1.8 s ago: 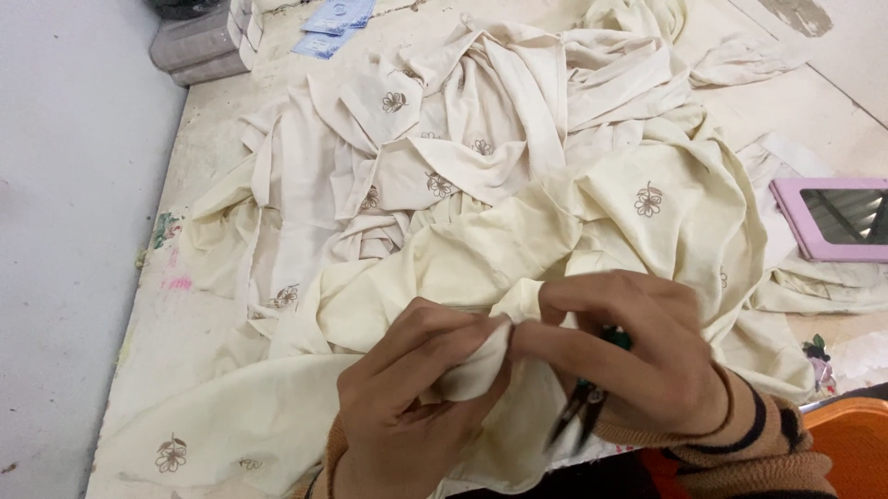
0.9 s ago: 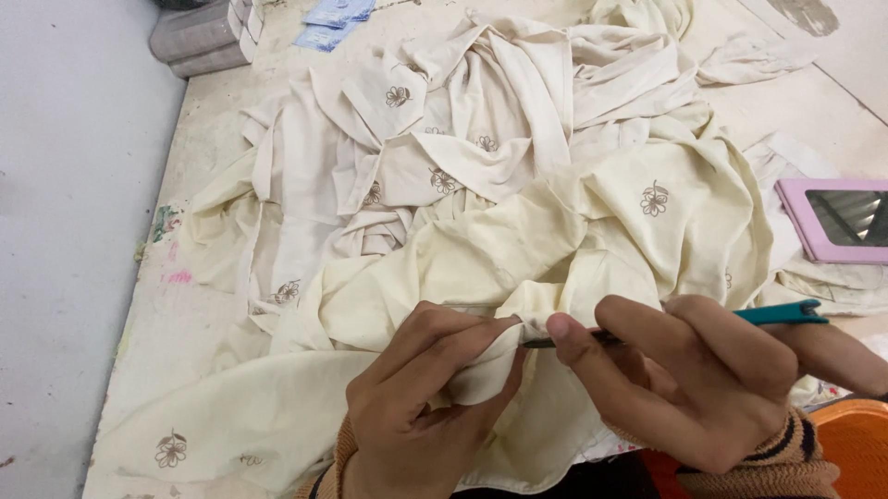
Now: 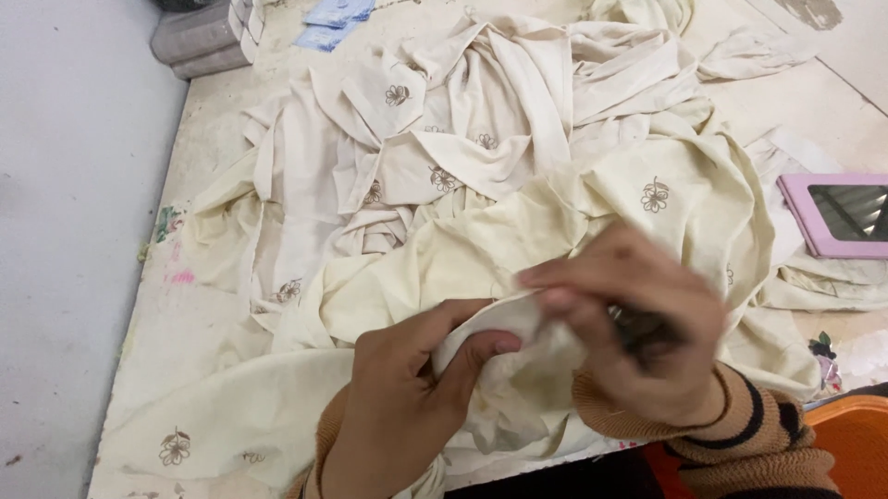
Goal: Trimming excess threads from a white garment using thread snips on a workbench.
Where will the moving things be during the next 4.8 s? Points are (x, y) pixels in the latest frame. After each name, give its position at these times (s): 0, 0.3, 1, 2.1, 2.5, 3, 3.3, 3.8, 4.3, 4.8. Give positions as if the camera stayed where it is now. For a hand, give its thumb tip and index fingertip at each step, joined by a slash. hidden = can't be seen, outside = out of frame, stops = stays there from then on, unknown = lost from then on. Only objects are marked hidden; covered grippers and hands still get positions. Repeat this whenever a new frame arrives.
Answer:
teal-handled thread snips: (638, 333) (764, 329) (656, 348) (603, 257) (589, 234) (559, 323) (586, 324) (658, 278) (676, 306) (643, 326)
left hand: (505, 339)/(506, 329) (506, 335)/(504, 334) (514, 351)/(519, 327) (386, 251)/(403, 284) (464, 332)/(454, 253) (467, 287)/(482, 289) (450, 285)/(463, 319) (423, 271)/(436, 323) (438, 271)/(447, 323) (450, 276)/(471, 315)
right hand: (549, 302)/(534, 284) (635, 295)/(639, 318) (686, 362)/(639, 301) (487, 456)/(479, 423) (511, 258)/(510, 266) (502, 310)/(499, 263) (501, 290)/(508, 273) (568, 242)/(562, 246) (612, 249)/(597, 248) (592, 267)/(587, 272)

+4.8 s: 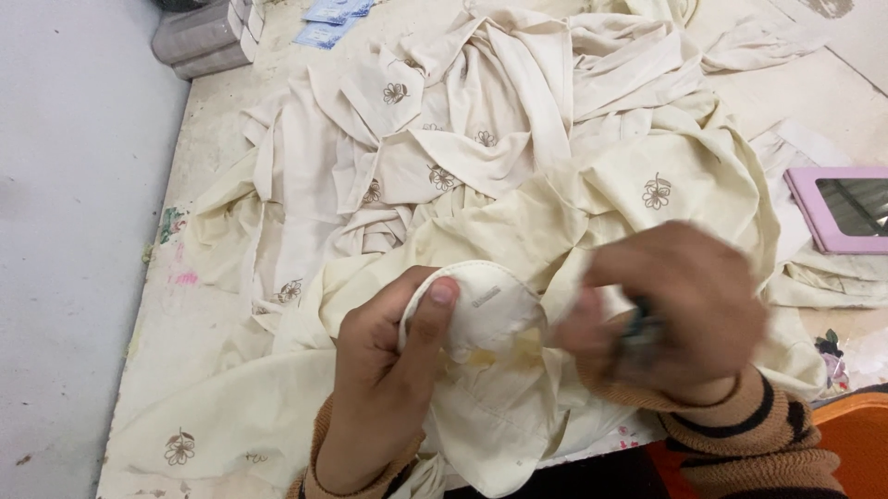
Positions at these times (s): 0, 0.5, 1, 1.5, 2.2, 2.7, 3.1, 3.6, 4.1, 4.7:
teal-handled thread snips: (638, 333) (571, 262) (617, 255) (631, 288) (570, 278) (622, 238) (514, 438) (492, 429) (472, 487) (588, 359)
pale yellow embroidered garment: (541, 288) (533, 300) (524, 292) (534, 290) (521, 297) (534, 297) (498, 304) (465, 313) (432, 345) (459, 364)
left hand: (443, 282)/(465, 319) (424, 287)/(438, 336) (423, 287)/(446, 326) (499, 358)/(477, 375) (497, 358)/(492, 384) (398, 282)/(402, 254) (347, 283)/(369, 277) (301, 307)/(306, 232) (324, 325)/(309, 235) outside/(426, 365)
right hand: (587, 272)/(582, 277) (554, 249)/(541, 258) (577, 278)/(562, 233) (650, 309)/(607, 245) (543, 300)/(535, 268) (602, 263)/(584, 212) (463, 396)/(442, 371) (401, 422)/(411, 374) (428, 434)/(418, 419) (459, 341)/(475, 324)

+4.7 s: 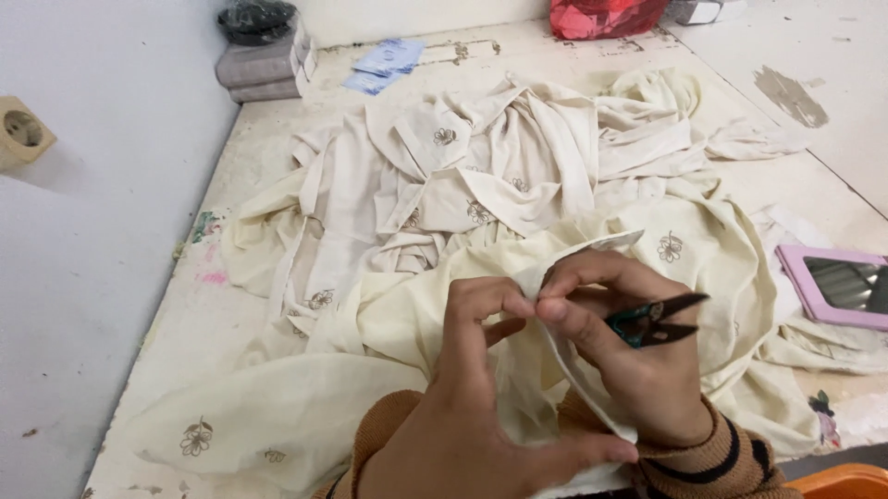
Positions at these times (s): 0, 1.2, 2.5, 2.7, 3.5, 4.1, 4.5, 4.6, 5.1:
teal-handled thread snips: (649, 323) (682, 319) (594, 298) (589, 297) (738, 384) (659, 337) (620, 314) (633, 295) (556, 319)
pale yellow embroidered garment: (548, 319) (612, 278) (586, 263) (585, 265) (581, 287) (555, 288) (546, 298) (551, 302) (569, 329)
left hand: (615, 439)/(526, 315) (555, 332)/(567, 326) (541, 306)/(545, 291) (547, 305)/(552, 295) (502, 273)/(452, 331) (447, 230)/(443, 287) (451, 272)/(491, 241) (487, 291)/(526, 256) (511, 257)/(516, 251)
right hand: (542, 307)/(554, 296) (648, 310)/(623, 331) (613, 281)/(586, 281) (612, 281)/(596, 287) (621, 315)/(619, 295) (526, 374)/(502, 359) (557, 298)/(554, 282) (545, 286)/(579, 253) (536, 296)/(525, 290)

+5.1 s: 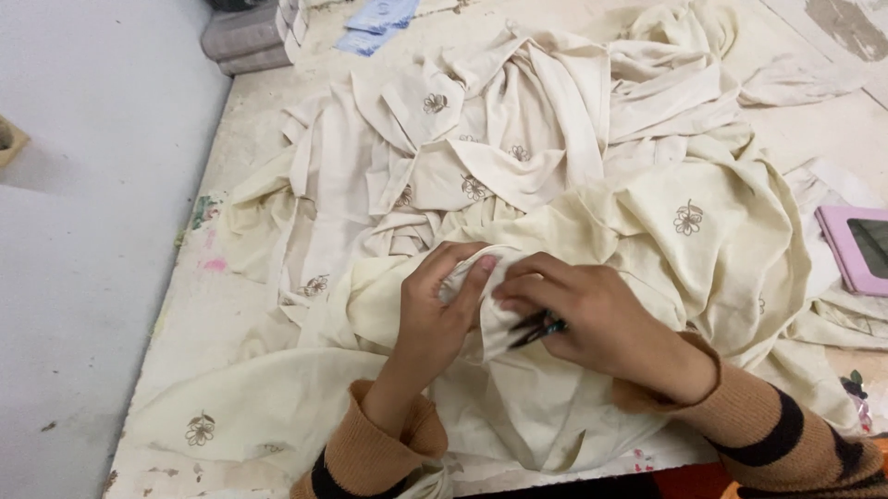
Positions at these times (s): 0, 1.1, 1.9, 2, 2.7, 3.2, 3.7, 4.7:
teal-handled thread snips: (541, 327) (533, 274) (566, 262) (587, 249) (644, 237) (651, 221) (561, 321) (561, 304)
pale yellow embroidered garment: (555, 340) (542, 306) (542, 316) (547, 313) (552, 298) (556, 297) (526, 301) (536, 308)
left hand: (489, 259)/(496, 249) (493, 264)/(492, 257) (497, 288)/(494, 281) (468, 268)/(477, 277) (475, 270)/(484, 294) (500, 279)/(490, 314) (468, 280)/(460, 290) (478, 295)/(456, 268)
right hand: (520, 301)/(506, 295) (501, 256)/(497, 254) (537, 234)/(541, 231) (552, 221)/(552, 213) (584, 212)/(590, 213) (599, 201)/(599, 215) (514, 312)/(515, 308) (532, 290)/(526, 288)

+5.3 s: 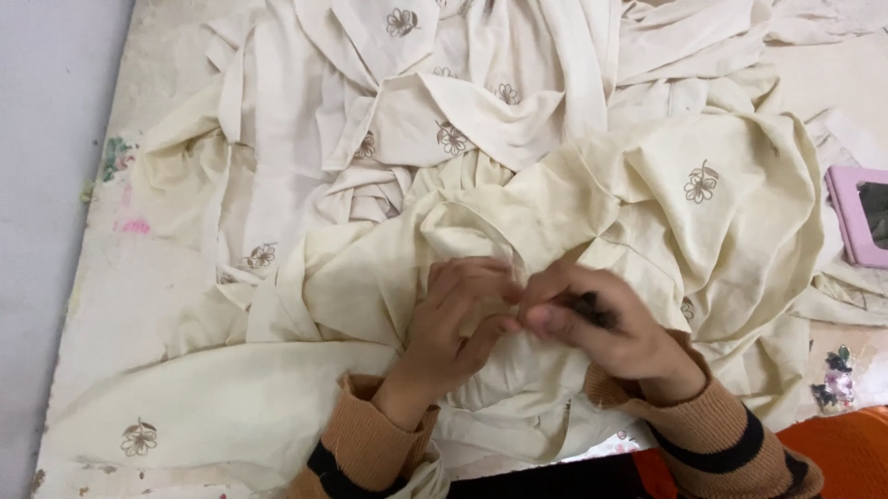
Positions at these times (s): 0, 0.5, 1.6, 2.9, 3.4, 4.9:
teal-handled thread snips: (590, 308) (589, 304) (602, 347) (612, 347) (620, 316) hidden
pale yellow embroidered garment: (541, 270) (551, 248) (537, 273) (526, 279) (536, 283) (559, 307)
left hand: (530, 329)/(515, 284) (502, 298)/(514, 299) (476, 336)/(476, 324) (479, 342)/(477, 337) (471, 288)/(466, 282) (518, 281)/(520, 256)
right hand: (535, 309)/(521, 314) (532, 296)/(513, 273) (510, 362)/(519, 355) (540, 360)/(569, 349) (587, 309)/(552, 305) unknown

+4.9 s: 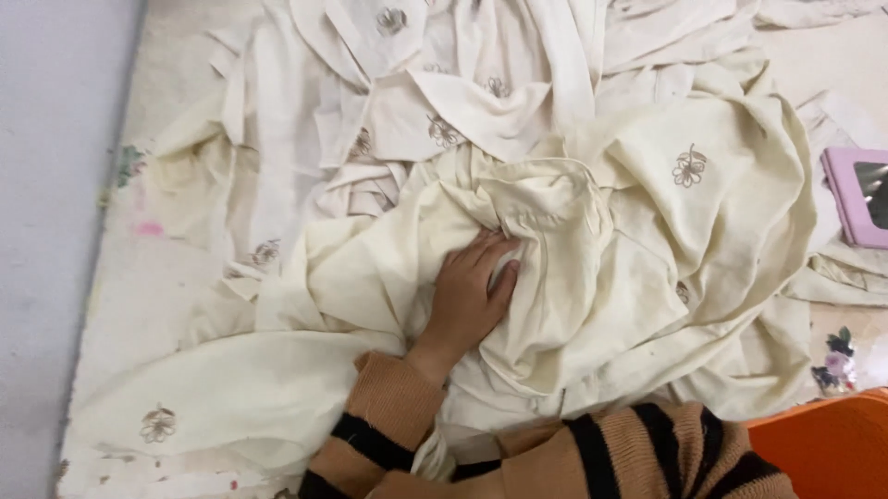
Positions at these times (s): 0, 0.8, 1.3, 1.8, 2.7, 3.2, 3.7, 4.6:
teal-handled thread snips: hidden (566, 219) (633, 249) (572, 259) (651, 191) (614, 259) (638, 258) (594, 235)
pale yellow embroidered garment: (555, 284) (543, 284) (576, 271) (579, 250) (573, 273) (550, 268) (562, 265) (568, 271)
left hand: (514, 260)/(517, 236) (497, 258)/(443, 195) (533, 297)/(508, 274) (551, 339)/(553, 340) (547, 288)/(555, 264) (460, 249)/(473, 269) (532, 296)/(484, 269) (486, 271)/(529, 250)

